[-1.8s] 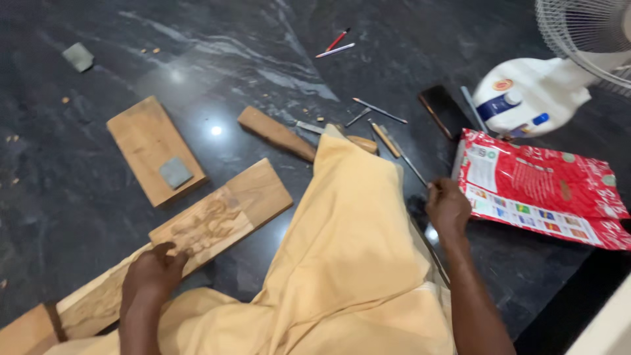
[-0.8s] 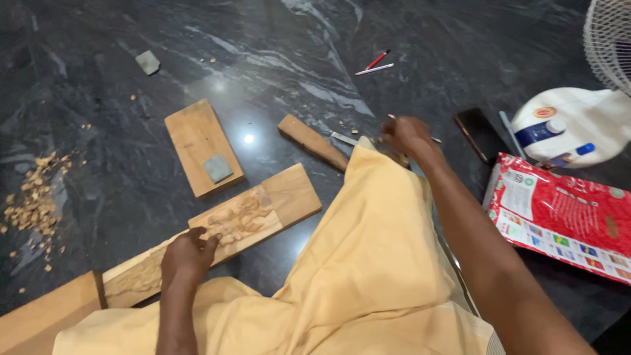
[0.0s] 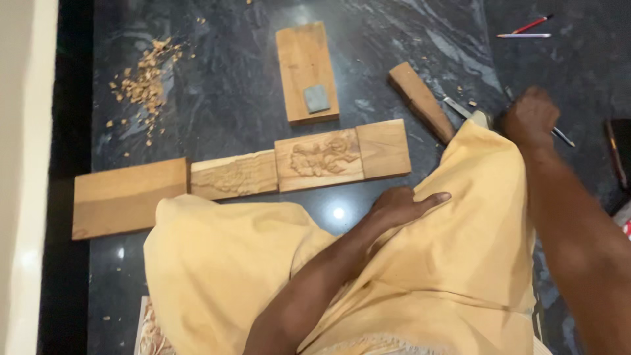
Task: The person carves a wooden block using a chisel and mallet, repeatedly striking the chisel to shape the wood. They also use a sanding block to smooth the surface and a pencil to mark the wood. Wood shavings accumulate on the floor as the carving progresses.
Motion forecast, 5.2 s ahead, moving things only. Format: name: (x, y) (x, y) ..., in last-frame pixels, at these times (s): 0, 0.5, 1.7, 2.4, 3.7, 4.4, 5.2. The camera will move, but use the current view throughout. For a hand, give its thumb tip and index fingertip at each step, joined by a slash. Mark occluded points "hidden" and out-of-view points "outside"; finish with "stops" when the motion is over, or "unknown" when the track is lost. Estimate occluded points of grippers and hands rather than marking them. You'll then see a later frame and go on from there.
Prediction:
wooden-handled flat chisel: (462, 111) (462, 111) (462, 111) (481, 116) (364, 171) (359, 155) (373, 87)
short thin metal gouge: (511, 99) (427, 110) (417, 135) stops
left hand: (447, 203)/(413, 209) (395, 213)/(378, 202) (294, 137)/(280, 135) (298, 136)/(290, 136) (338, 123)/(339, 114) (337, 122)/(338, 114) (326, 114)/(306, 81)
right hand: (506, 104)/(526, 88) (422, 113)/(422, 110) (487, 103)/(492, 105) (497, 104)/(502, 95) (359, 159)/(351, 162) (356, 150)/(347, 123) (350, 97)/(333, 93)

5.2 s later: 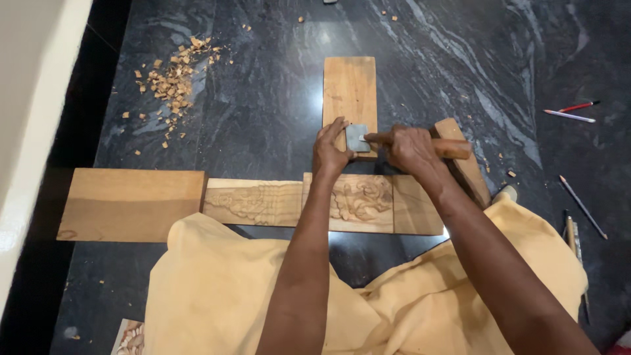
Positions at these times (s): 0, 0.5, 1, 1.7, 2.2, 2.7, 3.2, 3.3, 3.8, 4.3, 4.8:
wooden-handled flat chisel: (422, 146) (418, 152) (417, 144) (484, 221) (481, 215) (477, 226) (479, 204) (480, 214) (473, 216) (469, 241) (468, 211)
square grey sharpening stone: (357, 138) (357, 137) (358, 139) (408, 205) (409, 201) (408, 202) (407, 202) (407, 203) (406, 201) (406, 200) (404, 195)
left hand: (355, 153)/(342, 116) (355, 154)/(345, 120) (355, 154)/(345, 119) (401, 214)/(395, 172) (400, 214)/(394, 175) (398, 214)/(398, 179) (398, 215)/(397, 180) (399, 215)/(398, 180) (398, 213)/(394, 180) stops
right hand: (386, 144)/(369, 136) (376, 147)/(362, 143) (367, 144)/(361, 136) (436, 213)/(419, 202) (428, 208)/(418, 197) (424, 207)/(417, 202) (422, 205)/(421, 199) (422, 211)/(412, 202) (414, 210)/(411, 199) (411, 211)/(407, 204) (439, 196)/(425, 185)

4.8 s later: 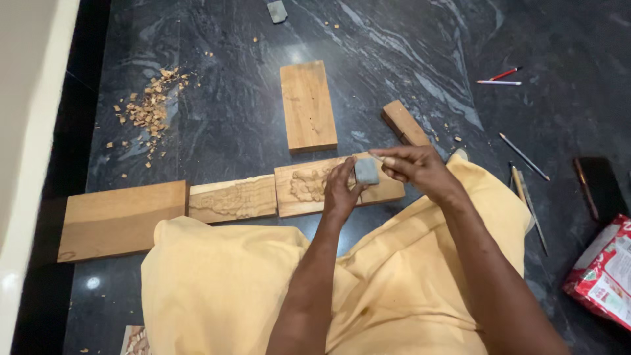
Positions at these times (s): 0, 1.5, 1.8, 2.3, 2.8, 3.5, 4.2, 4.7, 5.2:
wooden-handled flat chisel: (414, 170) (425, 171) (425, 174) (430, 164) (429, 168) (427, 164) (410, 167) (427, 166) (423, 156)
right hand: (387, 160)/(376, 154) (379, 177)/(367, 173) (380, 178)/(367, 176) (389, 157)/(380, 144) (382, 174)/(374, 168) (383, 169)/(374, 166) (403, 142)/(391, 138) (382, 174)/(374, 169) (378, 165)/(369, 163)

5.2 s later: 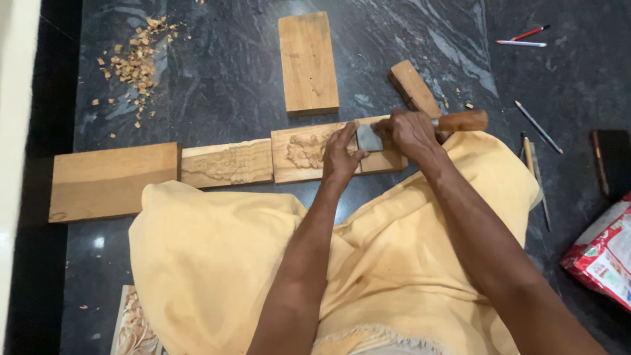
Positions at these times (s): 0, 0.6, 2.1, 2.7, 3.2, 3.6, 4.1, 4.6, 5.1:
wooden-handled flat chisel: (431, 123) (431, 126) (424, 123) (400, 139) (434, 130) (434, 135) (433, 130) (432, 122) (436, 142)
right hand: (382, 132)/(372, 129) (384, 125)/(376, 125) (388, 102)/(377, 92) (421, 104)/(399, 92) (388, 137)/(374, 128) (381, 145)/(374, 141) (385, 139)/(378, 136) (383, 133)/(375, 129) (383, 146)/(375, 141)

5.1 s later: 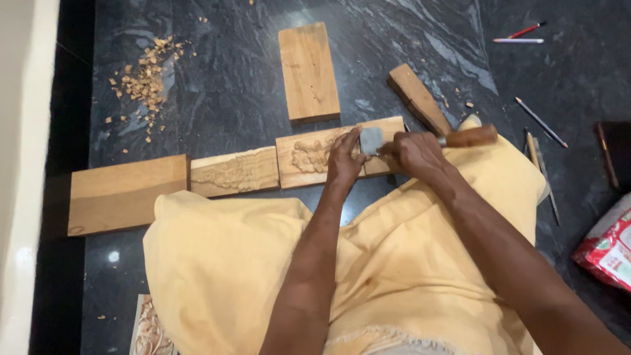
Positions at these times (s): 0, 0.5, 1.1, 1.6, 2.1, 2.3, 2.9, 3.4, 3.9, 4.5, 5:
wooden-handled flat chisel: (438, 142) (429, 126) (431, 142) (404, 149) (402, 156) (412, 127) (437, 133) (431, 118) (432, 119) (416, 129) (410, 145)
right hand: (385, 149)/(377, 144) (384, 139)/(375, 130) (379, 146)/(375, 143) (415, 113)/(391, 110) (418, 129)/(395, 122) (391, 121)/(381, 105) (388, 152)/(380, 146) (379, 136)/(372, 132) (381, 136)/(372, 132) (411, 95)/(395, 93) (421, 108)/(400, 107)

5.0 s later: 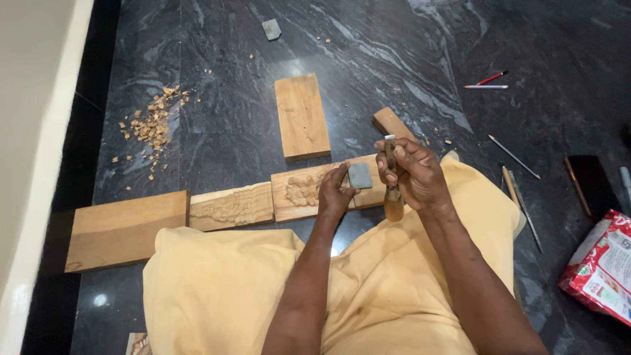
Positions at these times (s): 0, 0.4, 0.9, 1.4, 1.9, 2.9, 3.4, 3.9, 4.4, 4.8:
wooden-handled flat chisel: (392, 179) (391, 181) (406, 151) (406, 175) (408, 170) (402, 170) (410, 176) (405, 169) (403, 179) (402, 170)
right hand: (399, 147)/(381, 147) (399, 149)/(380, 150) (363, 143)/(359, 133) (361, 172)/(353, 169) (369, 165)/(358, 161) (368, 168)/(354, 165) (369, 170)/(352, 168) (373, 164)/(360, 158) (364, 183)/(351, 177) (366, 165)/(356, 163)

